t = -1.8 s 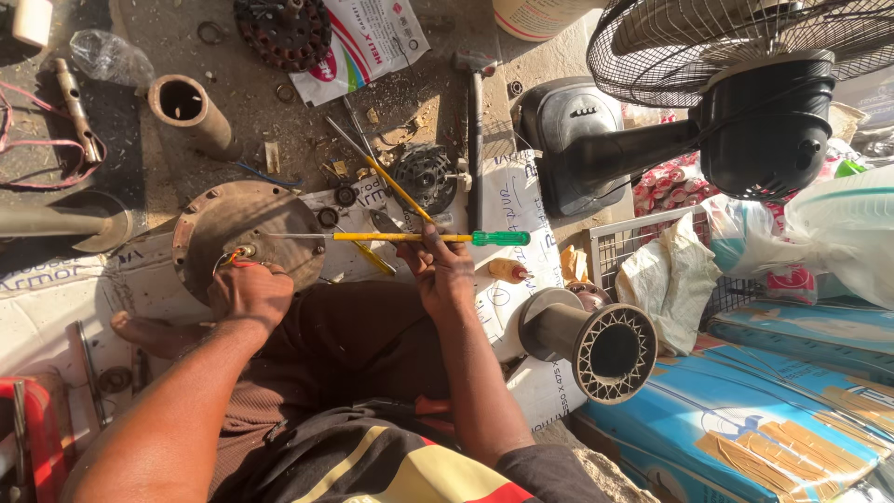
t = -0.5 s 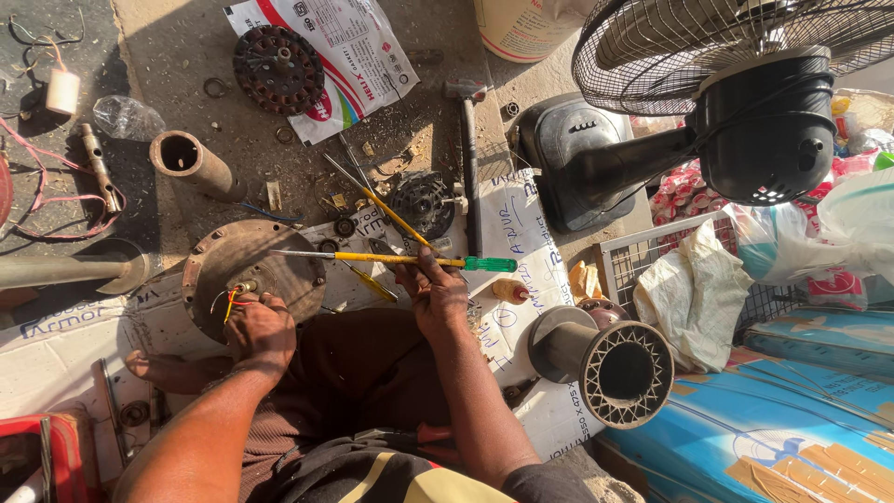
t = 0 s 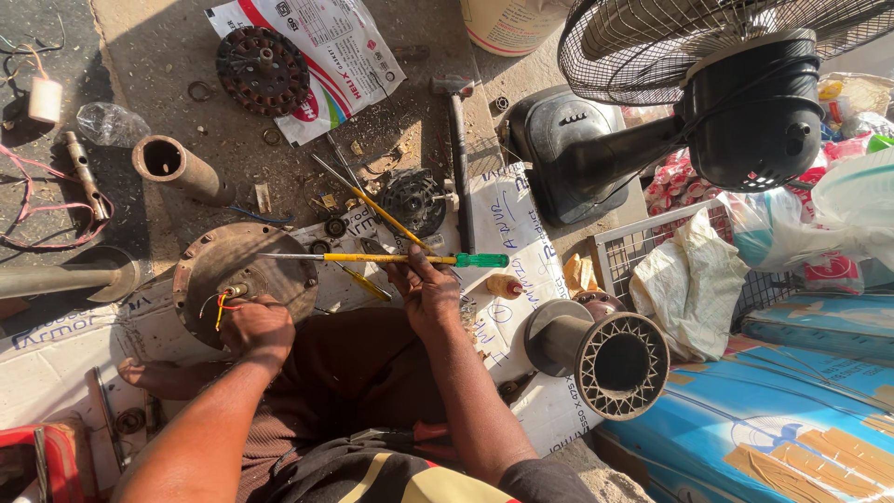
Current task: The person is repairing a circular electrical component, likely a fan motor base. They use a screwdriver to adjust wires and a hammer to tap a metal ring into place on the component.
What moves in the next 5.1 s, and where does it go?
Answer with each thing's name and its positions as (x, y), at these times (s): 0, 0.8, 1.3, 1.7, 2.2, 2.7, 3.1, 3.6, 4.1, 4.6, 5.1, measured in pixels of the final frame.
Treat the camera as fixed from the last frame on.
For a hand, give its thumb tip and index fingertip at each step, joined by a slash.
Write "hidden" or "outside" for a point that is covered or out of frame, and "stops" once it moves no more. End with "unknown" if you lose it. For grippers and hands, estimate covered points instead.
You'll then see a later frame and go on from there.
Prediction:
green-handled screwdriver: (395, 258) (396, 258) (400, 255) (402, 250) (427, 252) (359, 218) (351, 223) stops
small metal disc with centre hole: hidden hidden hidden hidden (259, 292) (259, 292) (264, 293) (241, 292) (142, 403) (128, 378) (114, 377)
left hand: (267, 297)/(264, 310) (270, 300)/(267, 312) (273, 304)/(269, 314) (276, 293)/(271, 303) (213, 320)/(220, 325) (207, 341)/(205, 338) (213, 315)/(214, 304) (197, 312)/(199, 308) (47, 439)/(97, 412) (103, 388)/(110, 385) (98, 381)/(112, 377)
right hand: (416, 250)/(413, 254) (414, 249)/(411, 255) (419, 246)/(414, 250) (419, 243)/(412, 248) (428, 227)/(420, 239) (366, 262)/(356, 245) (251, 287)/(253, 283) (226, 298)/(227, 286) (143, 409)/(131, 393) (295, 312)/(299, 294) (353, 277)/(354, 265)

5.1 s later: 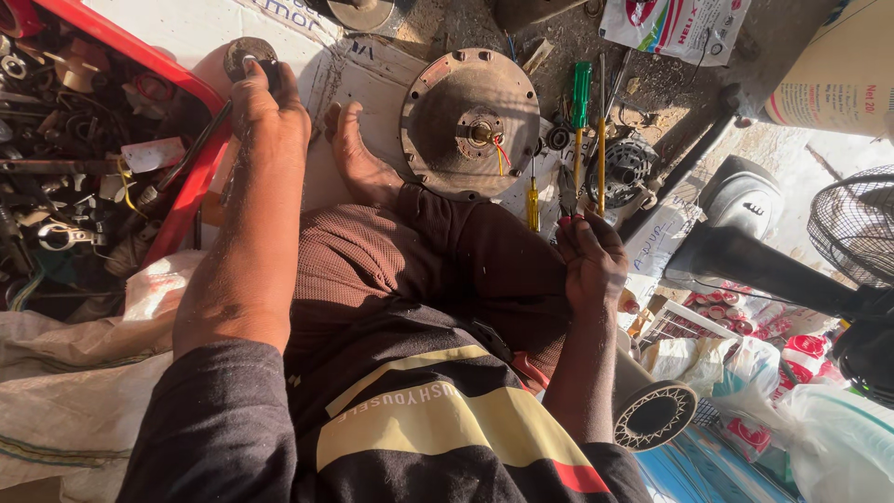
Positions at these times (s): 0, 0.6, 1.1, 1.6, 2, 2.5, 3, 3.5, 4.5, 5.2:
small yellow screwdriver: (532, 200) (532, 200) (532, 200) (532, 200) (532, 200) (532, 200) (532, 200) (544, 210) (543, 101) (539, 109)
left hand: (246, 57)/(251, 60) (240, 62)/(245, 63) (418, 112)/(398, 104) (432, 77)/(432, 74) (437, 74)/(430, 73) (451, 69)/(433, 65) (446, 66)/(437, 64) (445, 68)/(433, 64) (438, 82)/(425, 76) (441, 77)/(428, 75)
right hand: (586, 226)/(589, 214) (581, 225)/(577, 220) (502, 173)/(511, 158) (520, 167)/(520, 157) (534, 152)/(531, 150) (531, 171)/(531, 163) (554, 169)/(554, 163) (550, 192)/(560, 184) (550, 83)/(546, 70) (531, 56)/(529, 74)

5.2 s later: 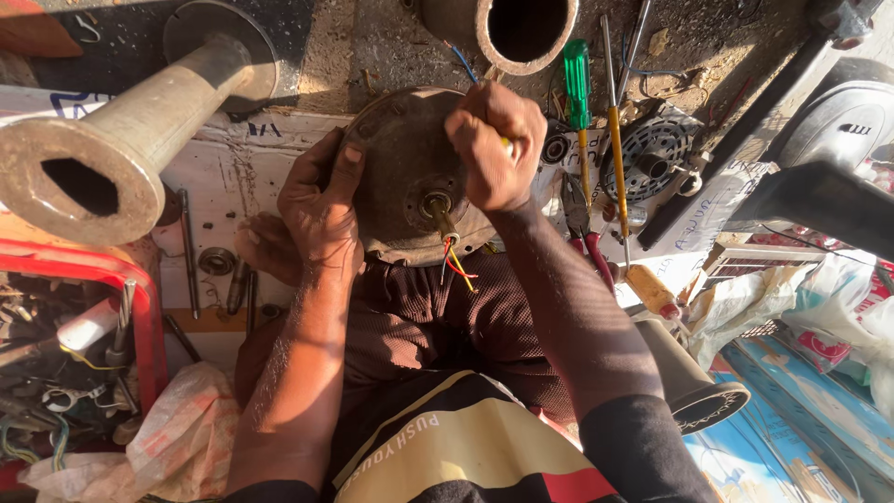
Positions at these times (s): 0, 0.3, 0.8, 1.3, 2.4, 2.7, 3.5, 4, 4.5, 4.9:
round fan motor housing with wires: (423, 177) (422, 176) (418, 185) (418, 184) (418, 184) (418, 184) (436, 201) (461, 134) (465, 61) (460, 44)
small yellow screwdriver: (503, 142) (495, 139) (486, 150) (484, 136) (493, 143) (481, 116) (539, 151) (532, 192) (487, 238) (487, 238)
short metal pipe: (503, 25) (503, 25) (503, 25) outside outside stops
hammer: (754, 123) (754, 123) (754, 123) (754, 123) (754, 123) (754, 123) (754, 123) (754, 123) (731, 126) (795, 153)
left hand: (352, 149)/(341, 131) (350, 148)/(339, 129) (359, 145)/(326, 114) outside (312, 45)/(307, 51) (295, 84)/(283, 96) (398, 218)/(362, 145) (499, 122)/(382, 52) (512, 54)/outside (479, 128)/outside
right hand: (461, 119)/(468, 133) (456, 122)/(465, 134) (450, 137)/(461, 147) (456, 133)/(467, 138) (465, 131)/(474, 139) (458, 108)/(463, 120) (519, 128)/(492, 137) (534, 219)/(543, 192) (752, 109)/(757, 117) (794, 140)/(785, 138)

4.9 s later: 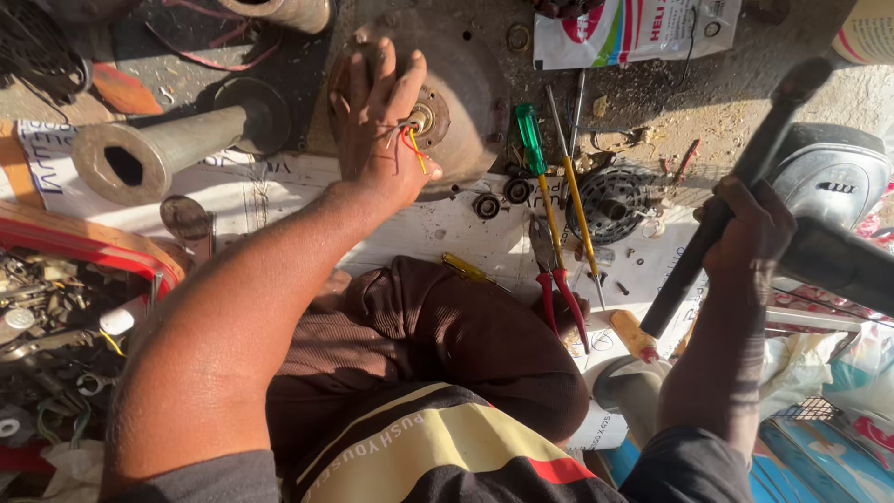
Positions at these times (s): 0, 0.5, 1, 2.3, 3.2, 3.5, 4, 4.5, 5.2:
round fan motor housing with wires: (416, 105) (410, 120) (393, 129) (362, 180) (372, 137) (364, 148) (370, 150) (370, 149) (361, 146)
hammer: (733, 196) (520, 207) (517, 174) (611, 332) (577, 283) (581, 274) (492, 241) (430, 200) (453, 214)
left hand: (438, 169)/(416, 58) (440, 168)/(401, 72) (418, 128)/(397, 59) (372, 168)/(303, 133) (374, 132)/(309, 107) (384, 146)/(298, 131) (398, 195)/(355, 113) (396, 201)/(356, 109) (387, 180)/(364, 103)
right hand: (730, 184)/(724, 184) (503, 199)/(515, 140) (501, 160)/(519, 92) (596, 318)/(613, 280) (563, 277)/(576, 227) (563, 270)/(583, 217) (467, 234)/(473, 177) (425, 203)/(417, 157) (436, 213)/(432, 160)

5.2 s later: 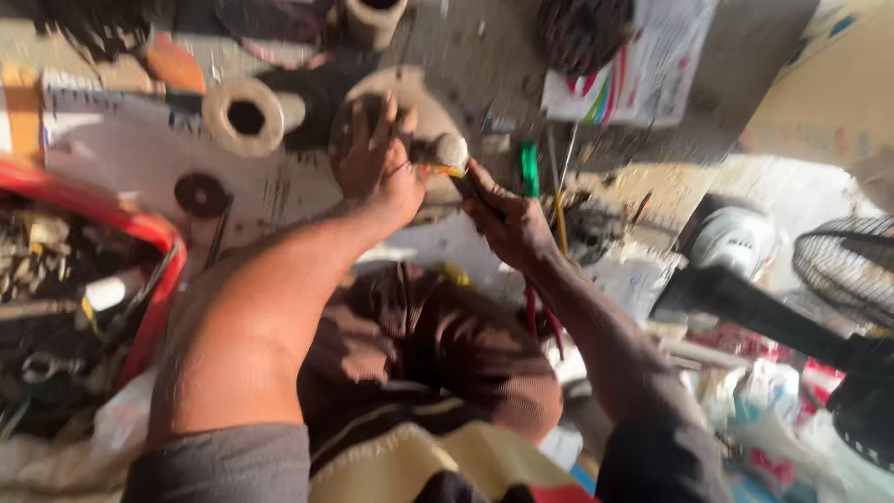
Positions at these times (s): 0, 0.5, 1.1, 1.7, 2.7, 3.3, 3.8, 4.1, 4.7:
small yellow screwdriver: (458, 275) (458, 275) (458, 275) (455, 273) (480, 198) (501, 172) (503, 166) (505, 164) (502, 179)
hammer: (489, 203) (620, 301) (616, 278) (621, 262) stops
left hand: (415, 171)/(415, 96) (428, 191)/(412, 98) (422, 194)/(410, 105) (421, 197)/(408, 110) (398, 172)/(407, 108) (403, 171)/(406, 107) (407, 170)/(408, 101) (407, 181)/(411, 102) (444, 150)/(392, 73)
right hand: (465, 204)/(468, 156) (609, 260)/(630, 235) (614, 263)/(647, 244) (453, 279)/(464, 268) (467, 203)/(476, 197) (482, 151)/(479, 178) (487, 145)/(478, 167) (493, 143)/(479, 163) (483, 148)/(483, 173)

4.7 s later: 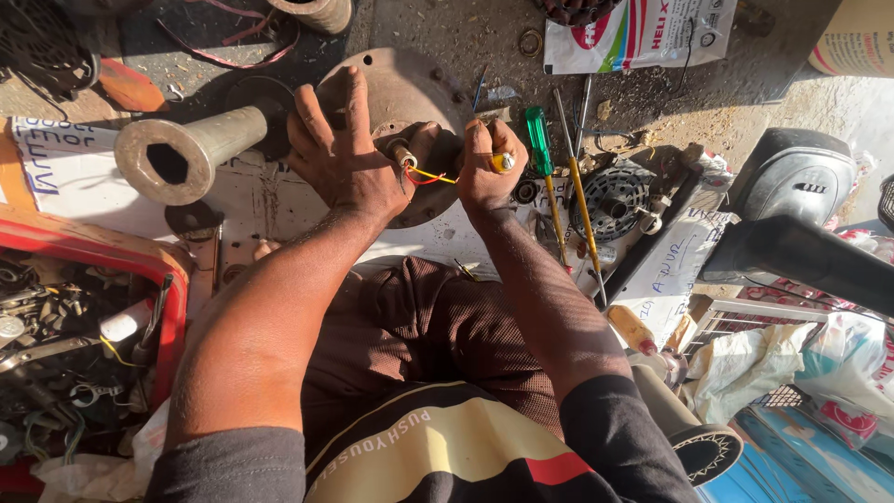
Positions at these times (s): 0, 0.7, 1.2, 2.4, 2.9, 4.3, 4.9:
small yellow screwdriver: (500, 161) (502, 143) (498, 135) (491, 223) (459, 234) stops
hammer: (657, 224) (657, 224) (657, 224) (657, 224) (657, 224) (730, 204) (716, 194)
left hand: (428, 139)/(351, 65) (422, 147)/(353, 66) (406, 158)/(348, 60) (416, 210)/(375, 132) (345, 242)/(327, 213) (353, 239)/(333, 222) (360, 232)/(343, 216)
right hand: (474, 127)/(478, 156) (480, 113)/(480, 131) (475, 107)/(487, 134) (475, 229)/(480, 219) (499, 259)/(498, 234) (705, 231)/(725, 211) (618, 265)/(628, 258)

